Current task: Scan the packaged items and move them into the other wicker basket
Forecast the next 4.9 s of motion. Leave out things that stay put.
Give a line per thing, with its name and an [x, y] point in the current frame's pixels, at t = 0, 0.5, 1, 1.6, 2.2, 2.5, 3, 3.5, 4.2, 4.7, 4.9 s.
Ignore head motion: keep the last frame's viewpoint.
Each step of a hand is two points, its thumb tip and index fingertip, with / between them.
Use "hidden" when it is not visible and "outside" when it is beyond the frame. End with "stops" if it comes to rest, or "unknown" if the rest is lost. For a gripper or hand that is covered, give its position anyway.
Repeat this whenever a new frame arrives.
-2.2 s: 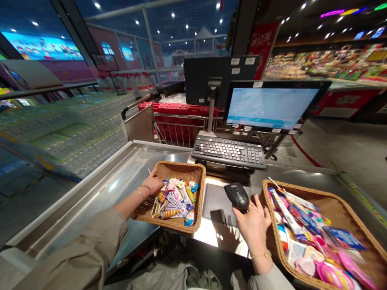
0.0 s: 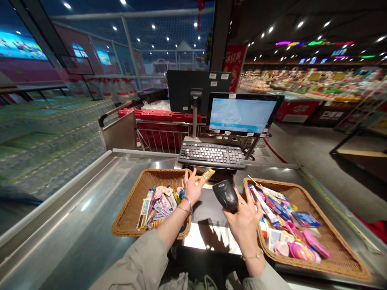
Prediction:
black handheld barcode scanner: [226, 194] [231, 194] [237, 195] [252, 201] [287, 214] [311, 227] [351, 254] [371, 268] [369, 266] [287, 210] [261, 200]
yellow cone-shaped candy pack: [206, 176] [215, 176] [223, 177] [232, 178] [254, 185] [267, 193] [292, 211] [301, 230] [324, 252] stops
left hand: [206, 179]/[205, 180] [214, 179]/[214, 182] [221, 180]/[221, 183] [229, 182]/[229, 184] [250, 188]/[249, 190] [263, 195]/[262, 196] [282, 209]/[282, 207] [303, 233]/[296, 230] [307, 227]/[306, 214] [253, 200]/[249, 183] [229, 195]/[224, 179]
right hand: [228, 206]/[228, 201] [233, 206]/[234, 198] [240, 207]/[242, 198] [253, 210]/[255, 203] [282, 220]/[291, 215] [304, 234]/[311, 231] [343, 261]/[343, 261] [362, 273]/[362, 275] [359, 272]/[361, 272] [282, 217]/[288, 214] [258, 207]/[262, 204]

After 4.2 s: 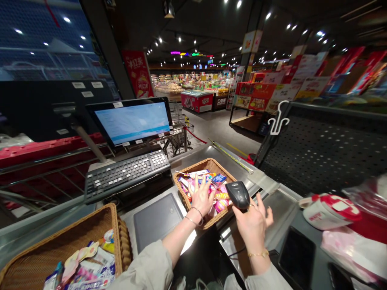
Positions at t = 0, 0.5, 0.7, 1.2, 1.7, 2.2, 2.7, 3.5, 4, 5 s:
black handheld barcode scanner: [238, 195] [196, 190] [178, 195] [152, 208] [145, 216] [150, 211] [151, 207] [150, 210] [150, 213] [149, 217]
small pale lollipop packet: [74, 261] [74, 261] [74, 261] [74, 261] [74, 261] [68, 268] [62, 275] [98, 229] [121, 211] [130, 205]
left hand: [214, 191]/[212, 182] [176, 198]/[168, 184] [155, 208]/[145, 195] [111, 239]/[99, 228] [70, 269]/[57, 267] [74, 266]/[63, 277] [84, 264]/[75, 268] [90, 242]/[92, 228] [113, 223]/[115, 209] [123, 215]/[123, 202]
right hand: [235, 203]/[238, 200] [192, 199]/[199, 192] [176, 204]/[182, 197] [154, 219]/[158, 208] [146, 225]/[150, 216] [149, 221]/[156, 215] [151, 217]/[157, 211] [152, 219]/[154, 212] [155, 222]/[154, 216] [156, 224]/[154, 216]

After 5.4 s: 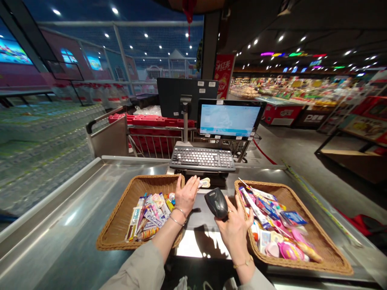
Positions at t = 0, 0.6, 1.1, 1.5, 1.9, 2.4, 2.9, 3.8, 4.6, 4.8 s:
black handheld barcode scanner: [216, 203] [243, 203] [280, 212] [307, 225] [327, 238] [310, 227] [254, 201] [189, 197] stops
small pale lollipop packet: [204, 183] [226, 184] [255, 193] [271, 206] [284, 211] hidden hidden hidden hidden hidden
left hand: [198, 188]/[201, 179] [219, 188]/[223, 179] [249, 195]/[254, 189] [267, 208]/[272, 203] [276, 210]/[283, 206] [274, 203]/[277, 196] [222, 195]/[223, 184] [160, 201]/[161, 193] [161, 204]/[159, 199] [160, 203]/[158, 198]
right hand: [221, 214]/[220, 206] [242, 210]/[245, 204] [276, 218]/[281, 217] [300, 228]/[305, 233] [320, 240]/[326, 241] [306, 234]/[309, 234] [252, 208]/[254, 207] [193, 206]/[193, 203] [191, 205]/[190, 201] [190, 204]/[189, 201]

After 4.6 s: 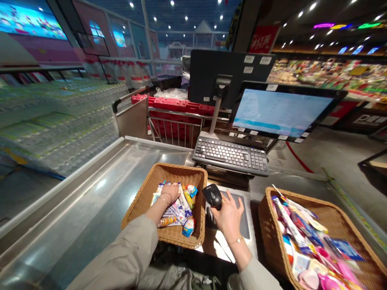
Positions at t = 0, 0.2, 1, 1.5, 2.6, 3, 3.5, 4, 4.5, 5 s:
black handheld barcode scanner: [212, 196] [211, 196] [215, 198] [218, 198] [229, 199] [233, 201] [242, 203] [255, 208] [260, 210] [259, 209]
small white lollipop packet: hidden hidden hidden [179, 191] [203, 191] [206, 189] [223, 185] [238, 185] [243, 185] [245, 185]
left hand: [180, 194]/[178, 189] [179, 193]/[177, 188] [184, 194]/[185, 184] [178, 205]/[183, 197] [201, 197]/[200, 185] [202, 195]/[203, 184] [219, 189]/[220, 179] [233, 189]/[234, 179] [239, 190]/[240, 179] [241, 189]/[241, 179]
right hand: [216, 206]/[214, 201] [215, 205]/[213, 201] [218, 208]/[217, 203] [222, 209]/[220, 205] [232, 210]/[230, 205] [236, 213]/[235, 205] [246, 217]/[246, 208] [259, 224]/[259, 211] [265, 225]/[263, 213] [265, 225]/[261, 216]

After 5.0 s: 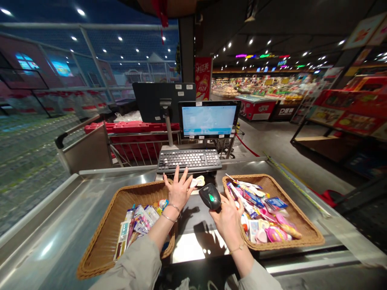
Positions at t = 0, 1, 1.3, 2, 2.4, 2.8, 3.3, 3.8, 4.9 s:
black handheld barcode scanner: [210, 197] [229, 197] [237, 198] [264, 204] [277, 209] [287, 211] [298, 217] [289, 213] [214, 195]
small white lollipop packet: [198, 181] [210, 182] [218, 182] [235, 188] [245, 194] [254, 200] [267, 203] [262, 199] hidden
left hand: [196, 186]/[194, 177] [206, 186]/[206, 177] [215, 187]/[213, 177] [235, 192]/[234, 182] [242, 196]/[243, 189] [250, 202]/[251, 195] [262, 204]/[264, 196] [256, 194]/[257, 182] [194, 197]/[188, 182]
right hand: [215, 207]/[212, 201] [231, 207]/[232, 198] [236, 206]/[240, 200] [261, 212]/[265, 210] [274, 217]/[278, 215] [282, 218]/[285, 219] [296, 224]/[298, 222] [286, 221]/[289, 220] [215, 205]/[217, 200]

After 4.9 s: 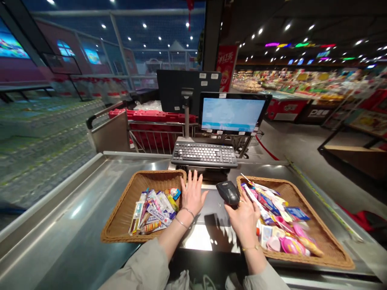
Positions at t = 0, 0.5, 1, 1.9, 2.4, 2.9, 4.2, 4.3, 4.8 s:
black handheld barcode scanner: [228, 193] [210, 192] [204, 195] [207, 197] [206, 197] [207, 196] [207, 195] [208, 196] [212, 197]
left hand: [207, 190]/[202, 175] [179, 194]/[175, 181] [157, 203]/[161, 192] [155, 212]/[157, 212] [155, 207]/[157, 204] [157, 214]/[157, 205] [157, 198]/[162, 196] [160, 200]/[165, 200] [161, 200]/[162, 203]
right hand: [229, 203]/[231, 198] [211, 201]/[212, 199] [205, 204]/[206, 202] [207, 206]/[209, 205] [206, 206]/[208, 204] [207, 205]/[209, 203] [208, 205]/[210, 202] [208, 206]/[210, 203] [212, 205]/[214, 205]

